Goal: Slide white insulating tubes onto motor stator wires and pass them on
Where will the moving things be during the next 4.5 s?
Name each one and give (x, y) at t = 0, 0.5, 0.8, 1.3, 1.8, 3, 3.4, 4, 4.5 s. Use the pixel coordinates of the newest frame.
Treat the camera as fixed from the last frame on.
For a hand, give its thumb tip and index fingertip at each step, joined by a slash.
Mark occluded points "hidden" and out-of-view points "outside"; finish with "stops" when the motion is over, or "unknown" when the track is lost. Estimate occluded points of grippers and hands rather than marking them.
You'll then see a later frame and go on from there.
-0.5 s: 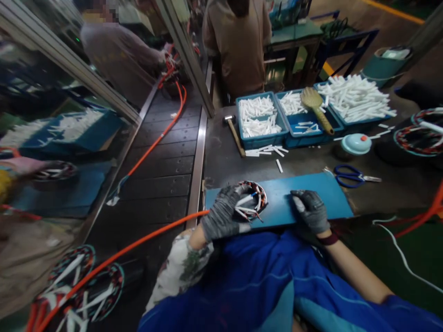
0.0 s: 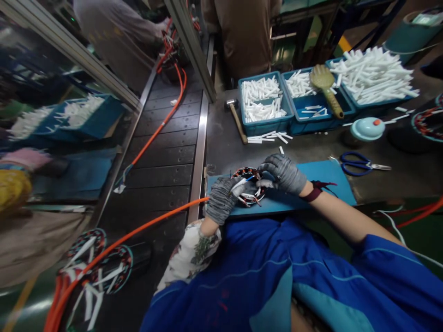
motor stator with orange cable: (248, 187) (250, 186) (250, 186) (250, 189) (250, 190) (250, 189) (241, 184) stops
white insulating tube: (282, 150) (282, 150) (282, 150) (282, 150) (282, 150) (282, 150) (282, 151) (274, 172) (255, 174)
left hand: (240, 182)/(242, 179) (246, 180)/(247, 178) (243, 180)/(247, 176) (246, 183)/(247, 183) (244, 185)/(246, 184) (243, 210)/(246, 176) (252, 198)/(241, 168) (237, 203)/(242, 192) (239, 199)/(242, 187)
right hand: (255, 183)/(256, 170) (256, 171)/(267, 186) (267, 182)/(256, 171) (245, 182)/(250, 182) (247, 188)/(256, 181) (266, 195)/(267, 185) (271, 166)/(272, 158) (269, 174)/(267, 172) (256, 173)/(261, 183)

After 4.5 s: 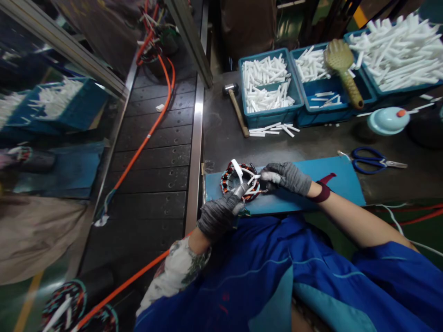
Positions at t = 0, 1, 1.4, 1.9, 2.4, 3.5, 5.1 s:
motor stator with orange cable: (241, 183) (241, 184) (242, 185) (242, 185) (244, 186) (244, 184) (191, 198)
white insulating tube: (259, 176) (264, 174) (264, 175) (264, 175) (265, 176) (267, 176) (197, 178)
white insulating tube: (288, 132) (291, 131) (286, 169) (274, 194) (262, 198) (266, 196) (199, 193)
left hand: (241, 201)/(244, 187) (253, 202)/(249, 186) (248, 202)/(249, 191) (249, 202)/(250, 193) (250, 202)/(252, 193) (248, 200)/(250, 194) (189, 206)/(192, 199)
right hand: (260, 174)/(264, 184) (282, 141)/(281, 137) (289, 171)/(287, 165) (282, 196)/(274, 190) (263, 196)/(263, 207) (259, 201)/(255, 199) (289, 183)/(284, 180)

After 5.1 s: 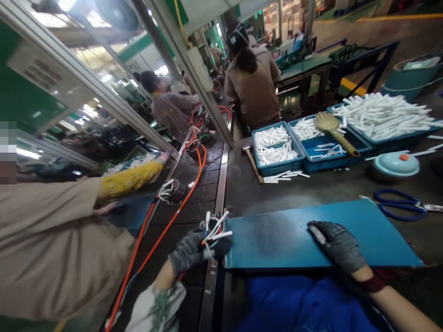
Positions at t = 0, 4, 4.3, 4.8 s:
motor stator with orange cable: (216, 239) (148, 256) stops

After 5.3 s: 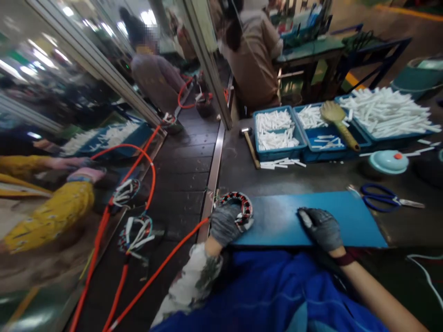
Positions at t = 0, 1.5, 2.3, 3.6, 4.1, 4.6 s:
motor stator with orange cable: hidden (257, 216) (257, 215) (249, 209) stops
white insulating tube: hidden (267, 169) (267, 169) (271, 167) (279, 180) (274, 204)
right hand: (300, 212)/(299, 211) (259, 214)/(256, 215) (257, 219)/(257, 212) (268, 172)/(268, 165) (282, 181)/(278, 175) (279, 207)/(273, 200)

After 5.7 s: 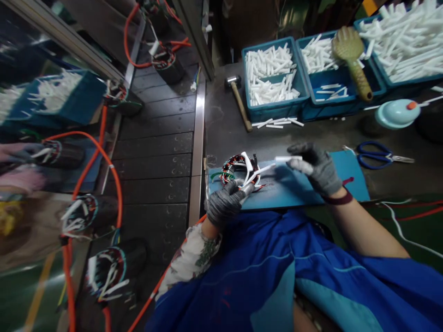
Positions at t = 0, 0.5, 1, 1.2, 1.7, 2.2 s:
motor stator with orange cable: (240, 174) (241, 174) (240, 174) (240, 175) (213, 181) hidden
white insulating tube: (266, 169) (268, 168) (268, 168) (267, 168) (236, 176) hidden
white insulating tube: (285, 159) (272, 187) (262, 191) (265, 188) (231, 193) hidden
left hand: (245, 190)/(249, 185) (245, 191)/(249, 185) (244, 193)/(245, 182) (251, 197)/(243, 175) (219, 195)/(217, 184) unknown
right hand: (285, 158)/(285, 152) (271, 191)/(265, 185) (261, 177)/(256, 199) (295, 159)/(277, 179) (302, 158)/(289, 178) (313, 157)/(305, 185)

